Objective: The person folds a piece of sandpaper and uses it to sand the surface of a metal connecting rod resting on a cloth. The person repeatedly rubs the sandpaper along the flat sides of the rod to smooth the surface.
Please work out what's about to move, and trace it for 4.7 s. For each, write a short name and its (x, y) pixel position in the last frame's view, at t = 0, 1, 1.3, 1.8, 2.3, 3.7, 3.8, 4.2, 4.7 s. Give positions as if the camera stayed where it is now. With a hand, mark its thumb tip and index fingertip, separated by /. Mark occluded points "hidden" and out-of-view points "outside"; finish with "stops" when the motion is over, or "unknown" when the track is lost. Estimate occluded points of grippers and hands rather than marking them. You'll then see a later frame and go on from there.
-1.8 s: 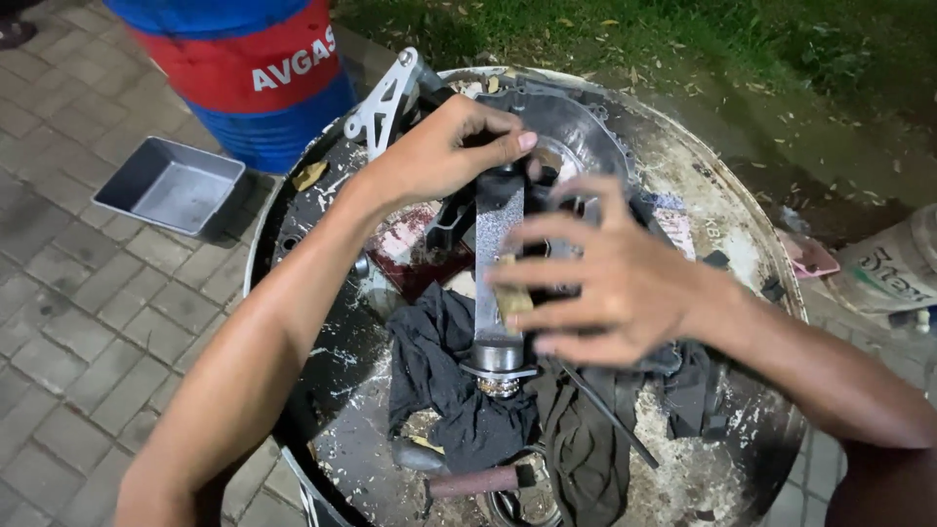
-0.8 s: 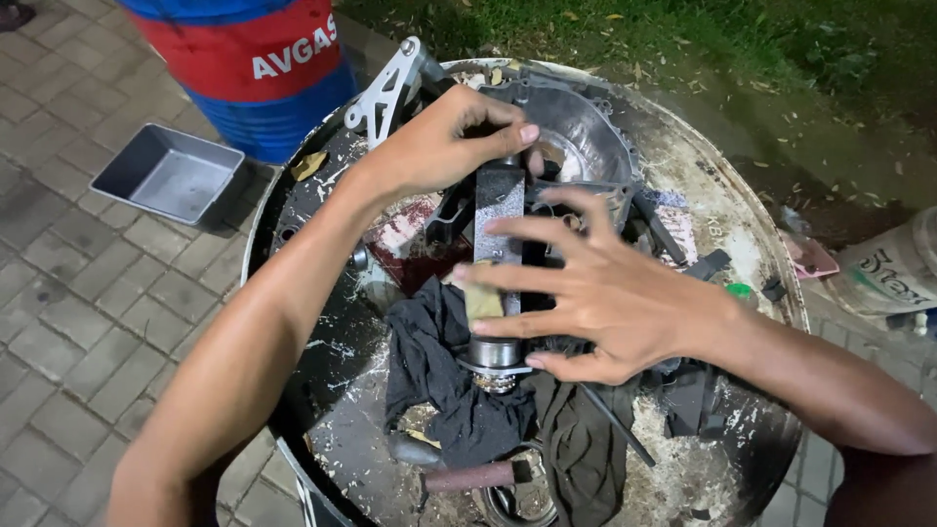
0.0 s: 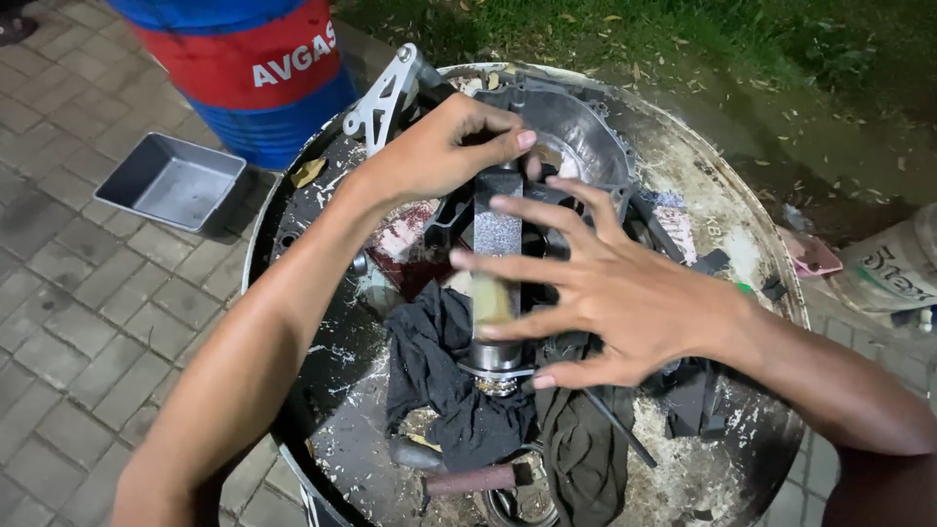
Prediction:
small folded tan sandpaper: (492, 300) (501, 268) (503, 244) (504, 247) (494, 253) hidden hidden hidden hidden
left hand: (534, 147)/(534, 176) (530, 146)/(543, 175) (531, 148)/(539, 167) (529, 147)/(544, 160) (528, 150)/(543, 174) (533, 144)/(542, 171) (536, 143)/(539, 173) stops
right hand: (534, 386)/(466, 331) (525, 337)/(483, 310) (525, 311)/(479, 263) (524, 334)/(477, 279) (512, 337)/(461, 271) (522, 392)/(463, 328) (524, 328)/(491, 248) (532, 397)/(478, 336) (530, 373)/(486, 327)

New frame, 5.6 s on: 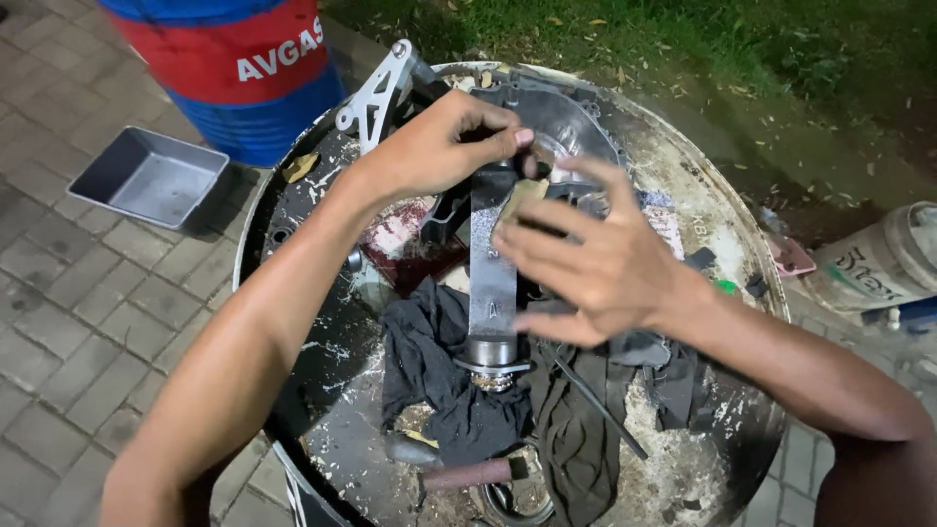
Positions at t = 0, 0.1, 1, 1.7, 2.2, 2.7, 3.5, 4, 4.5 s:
small folded tan sandpaper: (520, 209) (513, 214) (499, 230) (519, 212) (525, 195) (512, 235) (497, 243) (499, 238) (507, 233)
left hand: (529, 144)/(537, 168) (531, 146)/(538, 170) (524, 142)/(541, 150) (532, 145)/(547, 160) (532, 143)/(545, 154) (530, 145)/(550, 152) (530, 143)/(540, 157) (531, 145)/(548, 160) (532, 145)/(541, 167)
right hand: (505, 327)/(500, 255) (509, 329)/(497, 264) (505, 341)/(488, 284) (503, 321)/(495, 269) (507, 298)/(502, 250) (513, 305)/(500, 255) (507, 324)/(484, 267) (511, 314)/(488, 265) (507, 321)/(490, 264)

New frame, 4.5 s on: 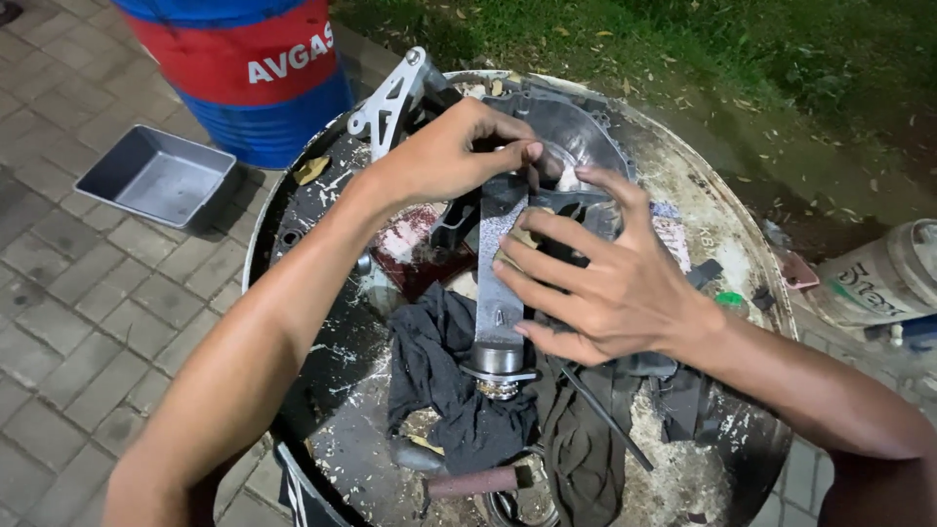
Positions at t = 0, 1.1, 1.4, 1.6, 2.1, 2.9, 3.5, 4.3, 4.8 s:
small folded tan sandpaper: (517, 240) (517, 261) (538, 247) (531, 250) (532, 255) (534, 256) (534, 250) (532, 205) (491, 280)
right hand: (514, 328)/(499, 270) (533, 278)/(502, 272) (524, 281)/(512, 278) (521, 282)/(498, 269) (528, 287)/(496, 272) (528, 284)/(499, 273) (530, 282)/(498, 266) (540, 259)/(509, 247) (520, 338)/(473, 340)

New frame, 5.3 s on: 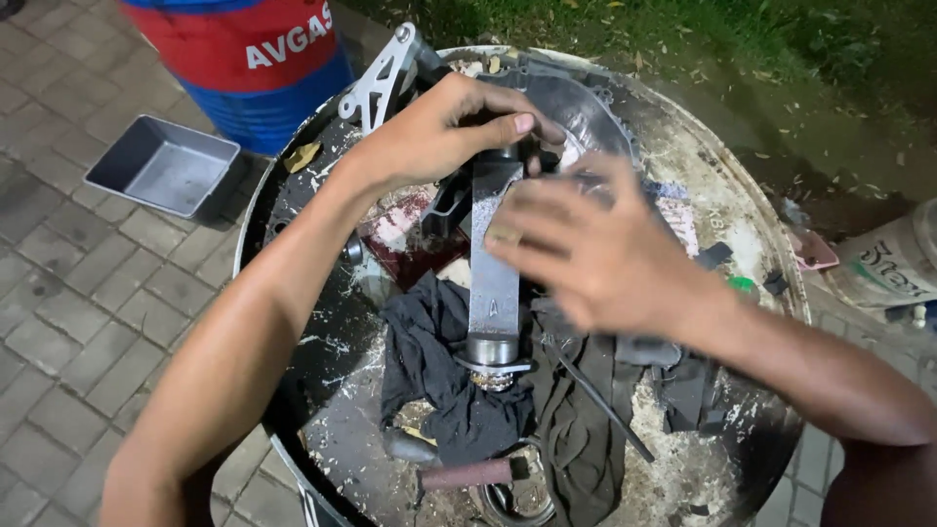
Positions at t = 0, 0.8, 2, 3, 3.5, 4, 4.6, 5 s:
small folded tan sandpaper: (507, 221) (512, 243) (505, 253) (498, 270) (506, 262) (495, 254) hidden hidden
left hand: (532, 131)/(554, 139) (532, 132)/(559, 138) (549, 100)/(533, 95) (553, 78)/(516, 139) (553, 96)/(536, 142) (552, 101)/(528, 147) (528, 83)/(542, 98) (537, 84)/(547, 107)
right hand: (540, 277)/(491, 249) (541, 331)/(500, 305) (540, 324)/(491, 309) (540, 322)/(487, 309) (537, 306)/(499, 300) (534, 279)/(484, 274) (526, 302)/(511, 290) (528, 272)/(505, 277)

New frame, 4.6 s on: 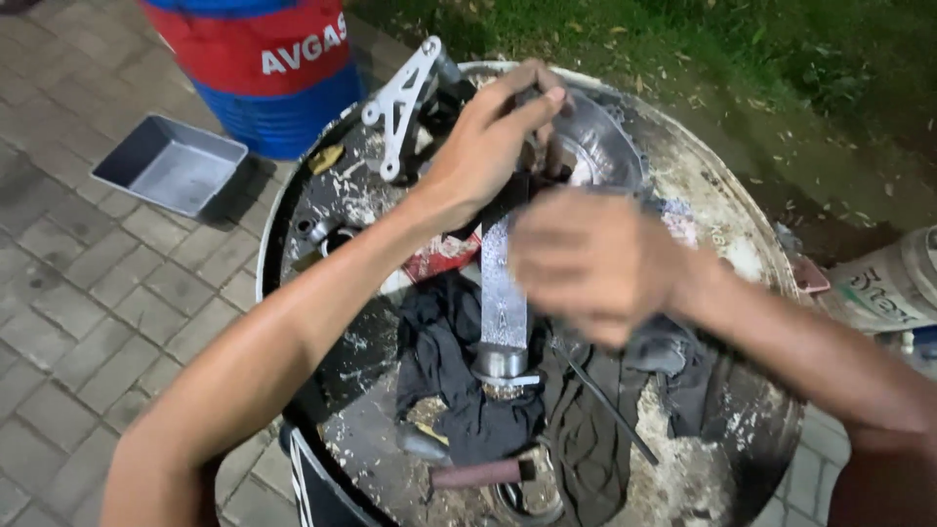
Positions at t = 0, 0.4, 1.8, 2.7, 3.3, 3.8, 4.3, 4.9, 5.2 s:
small folded tan sandpaper: hidden hidden (489, 288) (489, 252) (489, 229) (497, 230) (496, 231) (490, 244) (499, 234)
left hand: (553, 98)/(566, 113) (562, 100)/(570, 121) (579, 101)/(587, 139) (570, 97)/(595, 132) (563, 93)/(596, 138) (556, 92)/(585, 148) (555, 91)/(584, 153) (553, 83)/(587, 154) (550, 82)/(590, 149)
right hand: (545, 303)/(529, 292) (547, 275)/(524, 279) (517, 358)/(485, 308) (514, 343)/(509, 229) (531, 328)/(502, 227) (543, 324)/(519, 234) (536, 335)/(522, 237) (510, 347)/(516, 248) (518, 345)/(511, 239)

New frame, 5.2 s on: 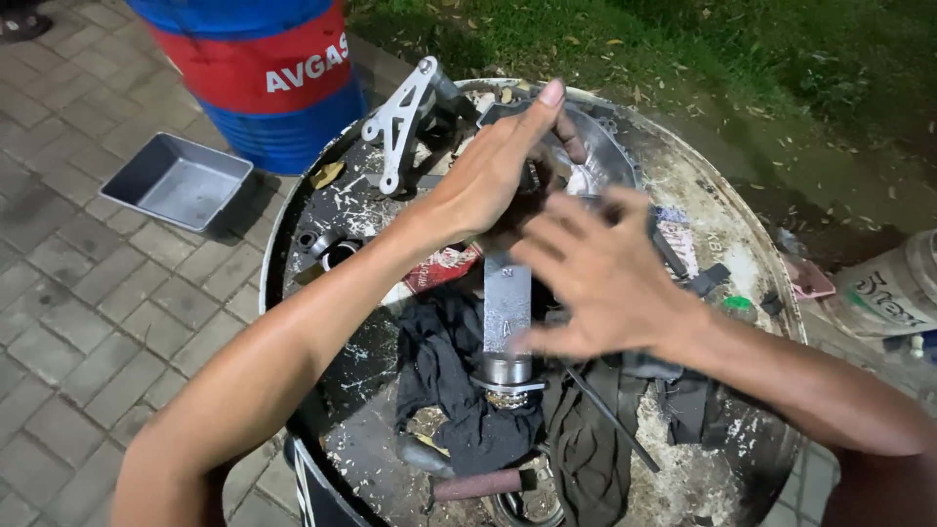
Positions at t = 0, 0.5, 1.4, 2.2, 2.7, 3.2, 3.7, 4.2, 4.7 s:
small folded tan sandpaper: (493, 243) (491, 239) (494, 249) (501, 251) (497, 237) (510, 234) (511, 242) (510, 281) (506, 277)
right hand: (514, 353)/(507, 248) (522, 340)/(500, 230) (529, 341)/(508, 241) (524, 319)/(501, 256) (528, 330)/(525, 251) (528, 298)/(528, 236) (530, 293)/(532, 246) (532, 316)/(512, 272) (533, 279)/(518, 265)

